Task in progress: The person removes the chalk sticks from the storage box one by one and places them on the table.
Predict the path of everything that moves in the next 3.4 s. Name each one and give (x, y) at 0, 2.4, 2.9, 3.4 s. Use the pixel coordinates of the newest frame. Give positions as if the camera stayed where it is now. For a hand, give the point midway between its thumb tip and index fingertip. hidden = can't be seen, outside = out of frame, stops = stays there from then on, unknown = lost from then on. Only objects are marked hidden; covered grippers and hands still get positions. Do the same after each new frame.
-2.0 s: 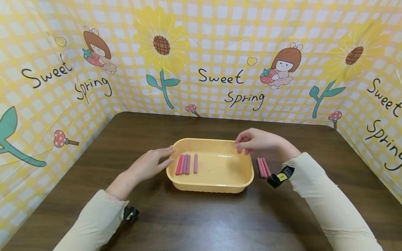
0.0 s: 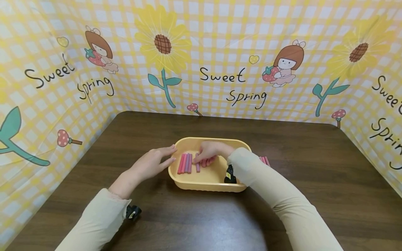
light mauve chalk stick: (198, 163) (235, 147) (248, 150) (262, 153)
right hand: (192, 162) (226, 149) (240, 151) (253, 154)

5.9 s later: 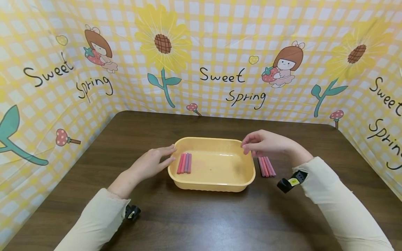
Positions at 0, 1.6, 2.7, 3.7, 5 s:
mauve-pink chalk stick: (189, 163) (189, 163) (190, 163) (195, 154) (224, 146)
right hand: (235, 148) (191, 159) (186, 162) (189, 153) (217, 146)

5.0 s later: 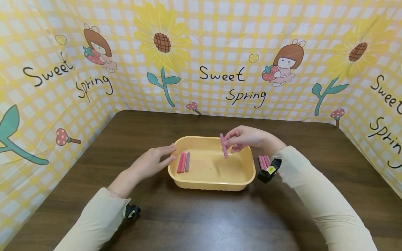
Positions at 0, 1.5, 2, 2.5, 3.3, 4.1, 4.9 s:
mauve-pink chalk stick: (224, 146) (271, 155) (277, 161) (274, 164) stops
right hand: (217, 145) (262, 154) (269, 160) (269, 161) (251, 146) (209, 147) (188, 157)

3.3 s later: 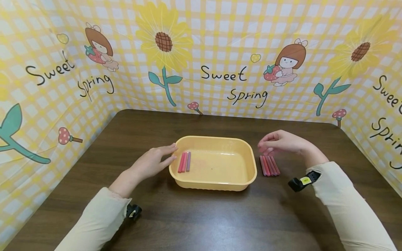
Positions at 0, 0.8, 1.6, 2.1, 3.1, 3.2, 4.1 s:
purple chalk stick: (188, 162) (188, 162) (188, 162) (188, 162) (188, 162) (190, 162) (196, 153)
right hand: (252, 146) (210, 147) (189, 157) (186, 159) (183, 161) (183, 161) (190, 152)

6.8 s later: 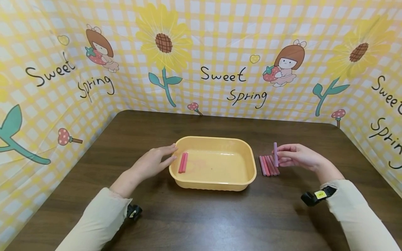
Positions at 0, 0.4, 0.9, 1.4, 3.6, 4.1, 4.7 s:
purple chalk stick: (276, 154) (281, 159) (280, 163) stops
right hand: (268, 153) (273, 157) (271, 162) (270, 156) (189, 153) (185, 159) (181, 160)

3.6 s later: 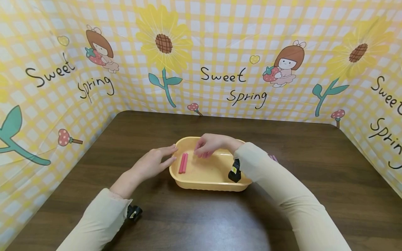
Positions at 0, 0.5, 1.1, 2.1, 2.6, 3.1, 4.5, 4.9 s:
bright pink chalk stick: (185, 163) (185, 163) (185, 164) (188, 163) (195, 161) (199, 154) (227, 146) (237, 148)
right hand: (189, 154) (185, 159) (181, 160) (182, 161) (187, 157) (192, 152) (220, 145) (230, 146)

